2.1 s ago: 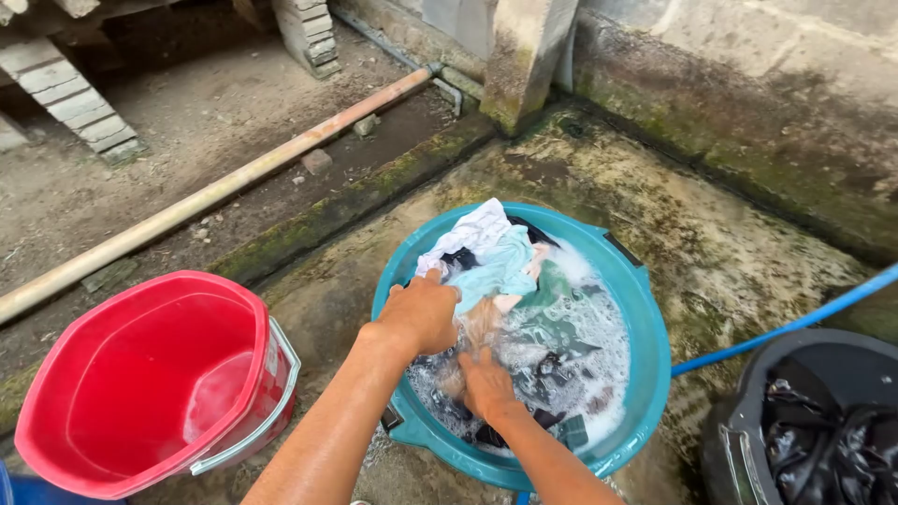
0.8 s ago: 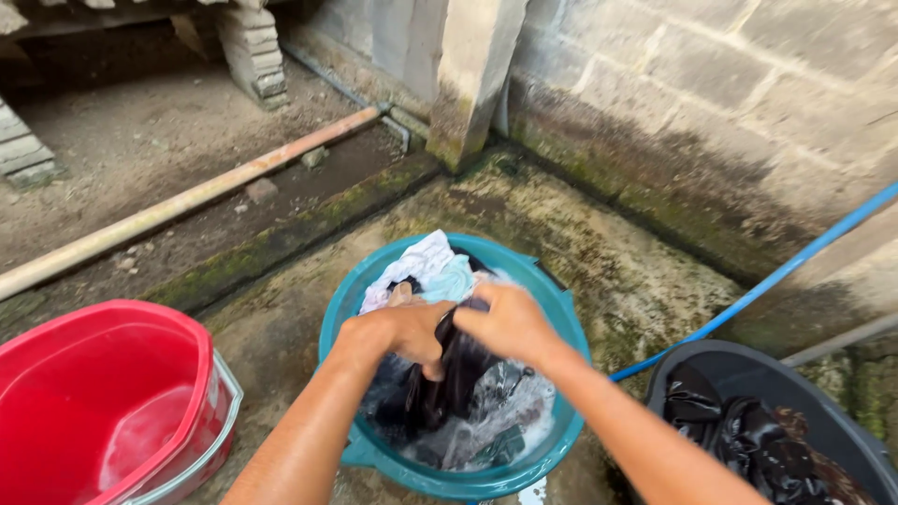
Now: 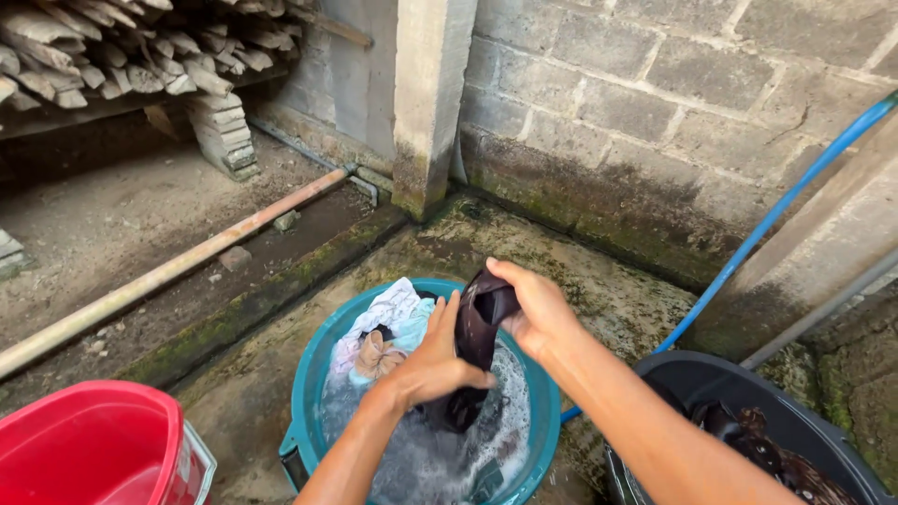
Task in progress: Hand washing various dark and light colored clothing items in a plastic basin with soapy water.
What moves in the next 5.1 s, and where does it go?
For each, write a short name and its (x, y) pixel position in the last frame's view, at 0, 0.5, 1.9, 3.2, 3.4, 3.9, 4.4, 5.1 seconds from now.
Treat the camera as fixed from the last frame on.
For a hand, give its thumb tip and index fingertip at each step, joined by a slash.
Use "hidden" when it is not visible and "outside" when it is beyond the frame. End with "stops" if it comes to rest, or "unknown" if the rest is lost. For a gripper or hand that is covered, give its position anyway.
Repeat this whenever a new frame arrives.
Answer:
black shorts: (474, 344) (458, 352) (449, 326) (438, 377) (432, 381) (451, 236) (443, 306) (429, 365)
left hand: (491, 383)/(450, 293) (441, 300)/(453, 290) (455, 273)/(463, 284) (422, 285)/(449, 307) (437, 307)/(445, 311) (453, 125)/(454, 132) (448, 248)/(448, 250) (399, 355)/(394, 358)
right hand: (494, 261)/(490, 266) (499, 337)/(492, 308) (467, 282)/(468, 283) (443, 342)/(443, 331) (449, 370)/(432, 335) (474, 383)/(465, 370) (443, 426)/(440, 395) (484, 356)/(494, 360)

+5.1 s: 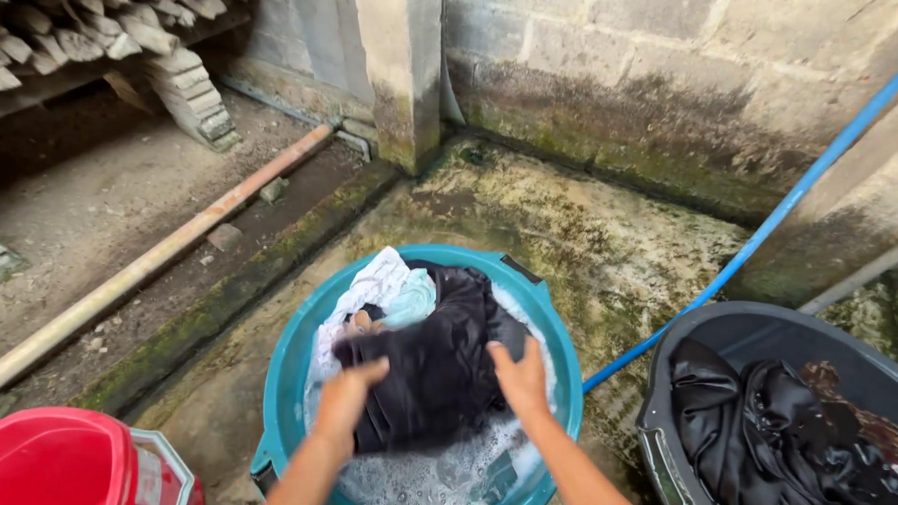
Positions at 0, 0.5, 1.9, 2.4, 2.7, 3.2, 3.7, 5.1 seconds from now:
black shorts: (428, 368) (453, 359) (390, 385) (410, 379) (401, 385) (412, 379) (411, 384) (462, 247)
scrub brush: (508, 337) (462, 370) (394, 375) (341, 378) (471, 323) (484, 309) (495, 322) (497, 284)
left hand: (383, 365)/(383, 364) (404, 422)/(388, 424) (326, 416)/(311, 426) (319, 419)/(310, 423) (315, 414)/(308, 410) (322, 416)/(312, 414) (321, 413)/(313, 416) (410, 185)/(482, 125)
right hand: (496, 347)/(510, 349) (458, 382)/(472, 353) (390, 400)/(392, 364) (349, 389)/(343, 358) (463, 343)/(449, 319) (463, 323)/(456, 301) (485, 342)/(489, 309) (517, 271)/(506, 269)

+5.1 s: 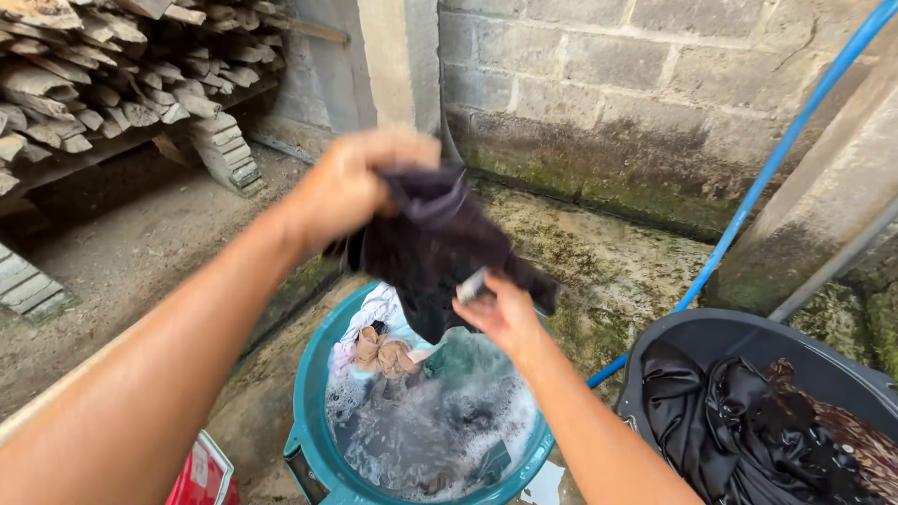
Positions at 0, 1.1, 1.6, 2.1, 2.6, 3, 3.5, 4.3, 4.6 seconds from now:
black shorts: (438, 250) (415, 395) (407, 394) (408, 402) (429, 383) (409, 400) (411, 402) (418, 390) (425, 378)
scrub brush: (473, 286) (472, 367) (459, 357) (442, 374) (399, 383) hidden hidden (481, 337) (476, 346)
left hand: (394, 199)/(437, 161) (353, 462)/(368, 456) (352, 463)/(364, 458) (355, 461)/(365, 458) stops
right hand: (488, 275)/(480, 274) (474, 377)/(475, 356) (453, 368)/(448, 347) (437, 376)/(438, 362) (393, 406)/(386, 383) (417, 357)/(420, 338) (410, 364)/(403, 345) (482, 349)/(470, 335) (416, 443)/(396, 427)

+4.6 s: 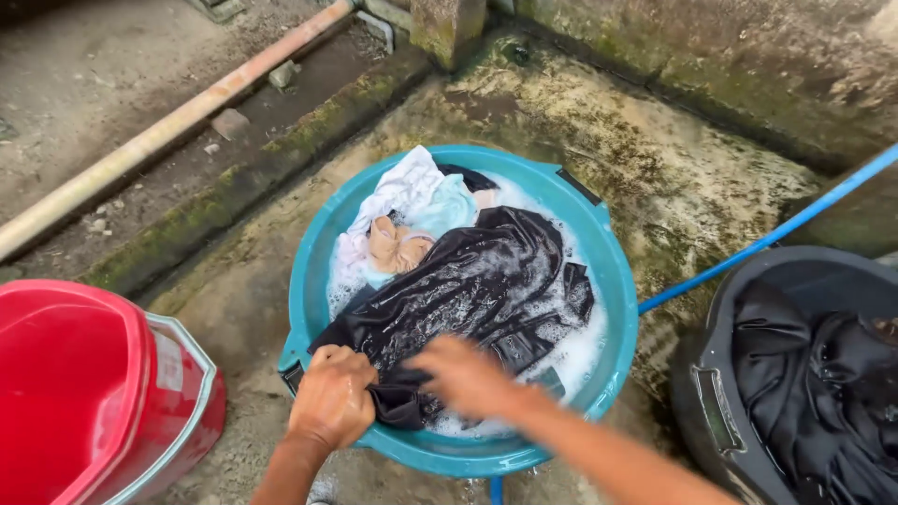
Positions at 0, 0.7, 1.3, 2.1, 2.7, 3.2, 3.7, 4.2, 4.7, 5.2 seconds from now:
black shorts: (456, 302) (446, 316) (447, 301) (431, 320) (464, 289) (441, 314) (482, 274) (538, 245) (497, 349) (483, 334)
scrub brush: (523, 267) (505, 295) (401, 365) (443, 260) (486, 278) (519, 292) (549, 293) (703, 146) (658, 240) (542, 276)
left hand: (368, 392)/(377, 387) (367, 388)/(373, 381) (362, 390)/(370, 388) (369, 389)/(371, 391) (368, 386)/(371, 389) (357, 398)/(370, 387) (482, 195)/(473, 213) outside/(583, 27) (443, 353)/(420, 323) (441, 363)/(401, 342)
right hand: (439, 380)/(415, 358) (512, 307)/(498, 285) (413, 379)/(395, 358) (444, 267)/(441, 249) (406, 317)/(388, 303) (509, 300)/(518, 284) (517, 312)/(527, 267) (671, 137)/(655, 94) (638, 258)/(640, 248) (531, 284)/(550, 259)

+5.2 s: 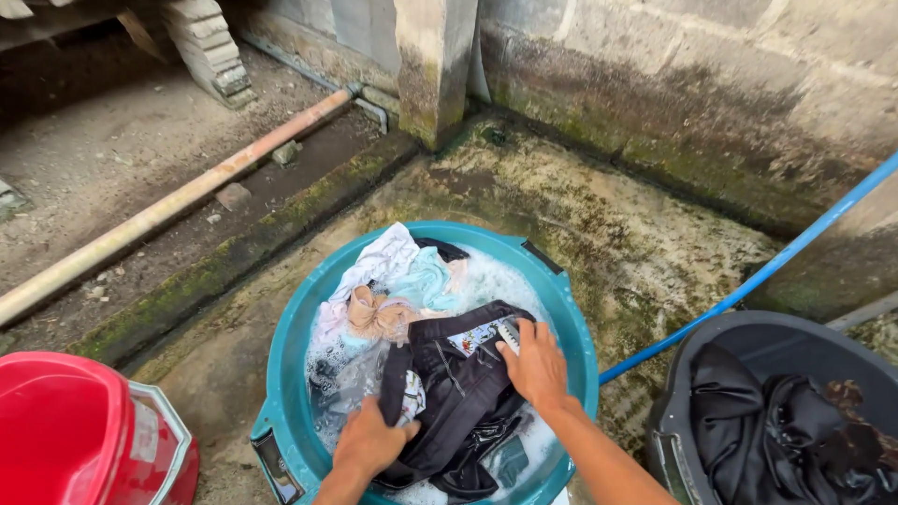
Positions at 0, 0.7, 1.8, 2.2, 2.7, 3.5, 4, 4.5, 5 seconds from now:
black shorts: (456, 396) (448, 396) (425, 408) (430, 412) (423, 412) (431, 413) (422, 411) (441, 427) (448, 408)
scrub brush: (511, 338) (491, 347) (492, 362) (496, 370) (496, 371) (497, 374) (489, 354) (575, 314) (478, 337)
left hand: (414, 425)/(377, 404) (389, 406)/(383, 398) (372, 433)/(353, 430) (367, 424)/(355, 437) (365, 423)/(353, 437) (366, 424)/(353, 431) (366, 423)/(352, 422) (353, 410)/(371, 423) (386, 396)/(359, 391)
right hand: (500, 346)/(518, 321) (497, 357)/(496, 340) (469, 391)/(470, 367) (479, 400)/(478, 381) (458, 417)/(446, 397) (490, 391)/(489, 361) (500, 374)/(492, 339) (570, 337)/(563, 327) (474, 345)/(482, 331)

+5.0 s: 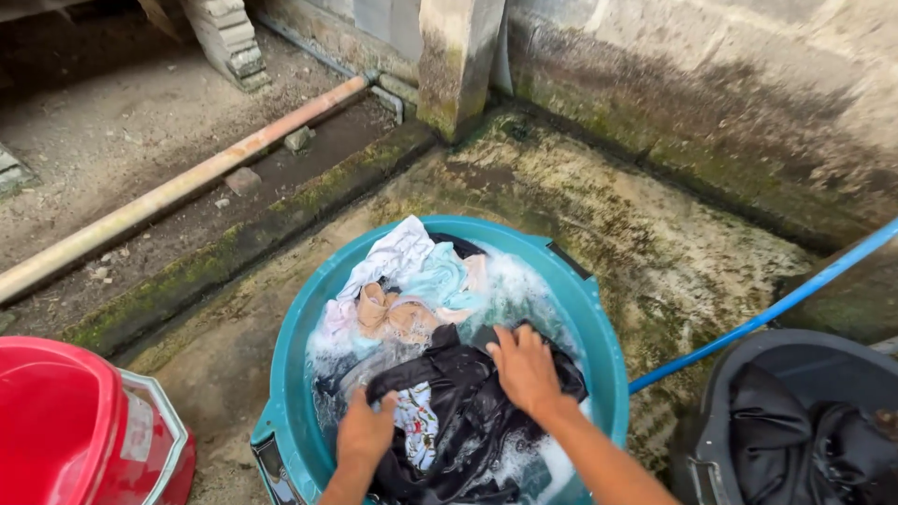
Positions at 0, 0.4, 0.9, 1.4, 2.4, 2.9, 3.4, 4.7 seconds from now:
black shorts: (460, 414) (442, 423) (433, 430) (432, 417) (442, 411) (445, 412) (446, 390) (447, 360)
scrub brush: (497, 338) (499, 332) (492, 335) (483, 339) (494, 312) (476, 279) hidden hidden
left hand: (393, 396)/(363, 389) (390, 413)/(377, 411) (355, 414)/(345, 429) (368, 423)/(349, 427) (367, 414)/(352, 421) (356, 423)/(342, 405) (279, 301)/(304, 299) (216, 171)/(288, 191)
right hand: (493, 347)/(500, 332) (499, 341)/(496, 350) (477, 370)/(472, 343) (471, 348)/(477, 325) (482, 313)/(494, 291) (510, 381)/(519, 343) (633, 299)/(615, 296) (712, 237)/(675, 221)

